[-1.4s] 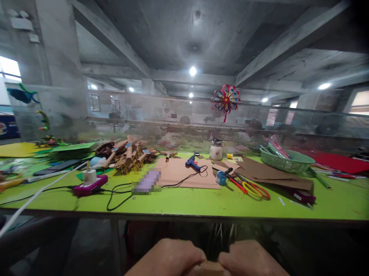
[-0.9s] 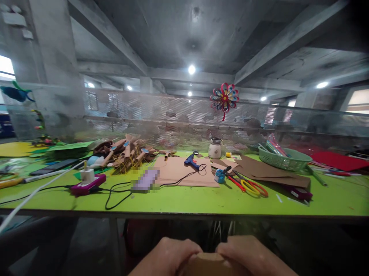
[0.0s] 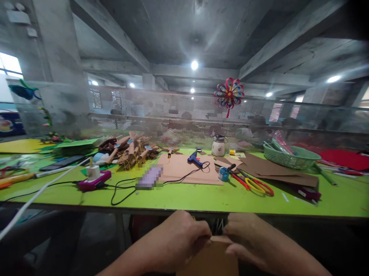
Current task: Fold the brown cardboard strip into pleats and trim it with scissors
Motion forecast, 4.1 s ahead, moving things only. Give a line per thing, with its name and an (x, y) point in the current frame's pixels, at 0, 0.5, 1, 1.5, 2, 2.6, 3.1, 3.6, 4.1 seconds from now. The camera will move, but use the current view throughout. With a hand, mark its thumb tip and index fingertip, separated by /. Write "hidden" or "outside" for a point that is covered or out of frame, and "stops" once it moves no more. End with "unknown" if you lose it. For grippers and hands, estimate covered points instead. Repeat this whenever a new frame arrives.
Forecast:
brown cardboard strip: (210, 259) (212, 263) (207, 257) (214, 254) (216, 247) (206, 258) (208, 261) (215, 257) (199, 257)
left hand: (205, 242)/(206, 249) (205, 250)/(203, 257) (188, 235)/(190, 240) (202, 205)/(203, 206) (201, 204)/(200, 204) (201, 201)/(196, 206) (199, 205)/(201, 206) (198, 202)/(200, 204) (217, 213)/(216, 214)
right hand: (228, 249)/(228, 245) (216, 251)/(228, 259) (216, 234)/(222, 245) (213, 206)/(212, 210) (215, 201)/(216, 205) (216, 204)/(211, 203) (219, 206)/(213, 203) (223, 193)/(214, 193) (214, 212)/(212, 208)

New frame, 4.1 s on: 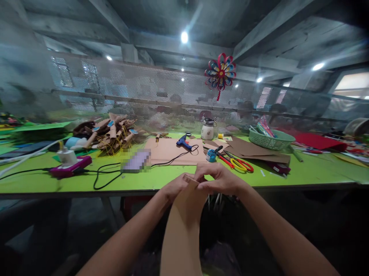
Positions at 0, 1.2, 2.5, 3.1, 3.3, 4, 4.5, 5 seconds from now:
brown cardboard strip: (183, 228) (191, 218) stops
left hand: (202, 190)/(201, 191) (184, 178)/(185, 180) (182, 179)/(183, 181) (185, 180)/(183, 181) (184, 180)/(183, 181) (178, 183)/(182, 183) (175, 184)/(178, 187) (175, 184)/(183, 185)
right hand: (199, 189)/(197, 186) (192, 178)/(191, 179) (190, 182)/(192, 180) (189, 180)/(191, 180) (191, 180)/(192, 181) (196, 181)/(196, 183) (199, 183)/(197, 186) (199, 184)/(197, 185)

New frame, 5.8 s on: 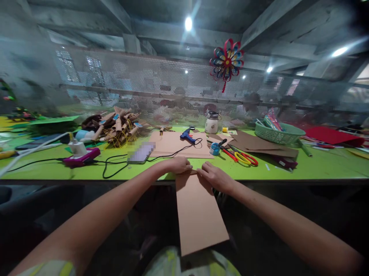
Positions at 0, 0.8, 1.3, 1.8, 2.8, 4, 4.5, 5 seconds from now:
brown cardboard strip: (198, 210) (188, 203) (198, 197) (197, 196) (190, 217) (195, 217) (202, 217) (182, 211)
left hand: (192, 167)/(185, 173) (189, 173)/(187, 177) (192, 181)/(190, 186) (190, 186)/(186, 193) (175, 191)/(171, 196) (183, 181)/(183, 184) (197, 188)/(205, 182) unknown
right hand: (202, 175)/(199, 174) (203, 177)/(200, 166) (207, 183)/(209, 183) (207, 188)/(209, 189) (207, 191)/(208, 191) (207, 182)/(200, 179) (211, 195)/(193, 178) (202, 175)/(202, 174)

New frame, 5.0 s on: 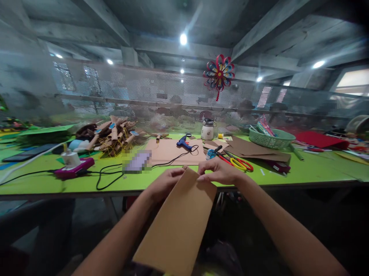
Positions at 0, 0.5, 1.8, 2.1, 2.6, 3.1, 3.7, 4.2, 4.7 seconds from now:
brown cardboard strip: (180, 222) (186, 210) (189, 216) (190, 215) (191, 212) (191, 212) (192, 212) (186, 213) (183, 207)
right hand: (199, 183)/(200, 182) (189, 181)/(190, 181) (193, 181)/(194, 184) (194, 182)/(196, 183) (197, 183)/(198, 184) (199, 184)/(200, 184) (198, 185)/(199, 184) (199, 182)/(199, 184) (197, 187)/(195, 184)

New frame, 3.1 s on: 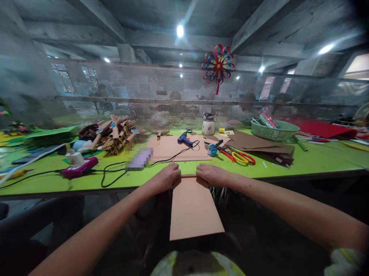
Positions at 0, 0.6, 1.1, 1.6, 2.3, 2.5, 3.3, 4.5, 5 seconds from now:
brown cardboard strip: (193, 206) (194, 205) (188, 207) (184, 201) (195, 209) (194, 215) (188, 229) (188, 227) (189, 222)
left hand: (178, 177)/(177, 182) (186, 171)/(180, 177) (195, 171)/(183, 177) (190, 181)/(185, 185) (186, 192)/(185, 196) (181, 194)/(184, 198) (182, 202)/(178, 209) (154, 216)/(161, 226) (164, 206)/(164, 216)
right hand: (201, 178)/(201, 179) (199, 180)/(200, 179) (200, 176)/(200, 178) (198, 182)/(195, 179) (204, 192)/(202, 192) (204, 191)/(202, 192) (201, 197)/(202, 204) (210, 211)/(214, 218) (210, 211)/(213, 221)

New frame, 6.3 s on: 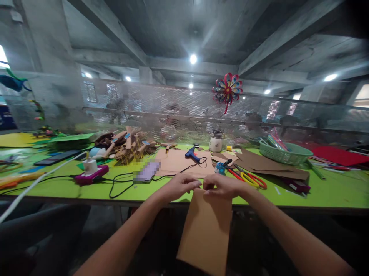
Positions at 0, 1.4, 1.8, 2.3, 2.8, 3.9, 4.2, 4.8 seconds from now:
brown cardboard strip: (206, 228) (200, 226) (199, 225) (200, 222) (199, 225) (202, 227) (199, 221) (192, 226)
left hand: (200, 186)/(201, 189) (197, 192)/(196, 193) (196, 191)/(196, 193) (192, 190)/(196, 191) (189, 190)/(193, 194) (199, 186)/(194, 192) (203, 193)/(191, 197) (197, 198)/(199, 200)
right hand: (207, 195)/(206, 193) (200, 192)/(200, 196) (203, 192)/(201, 194) (205, 192)/(203, 196) (211, 193)/(210, 197) (212, 196)/(209, 197) (214, 198)/(206, 192) (207, 201)/(205, 199)

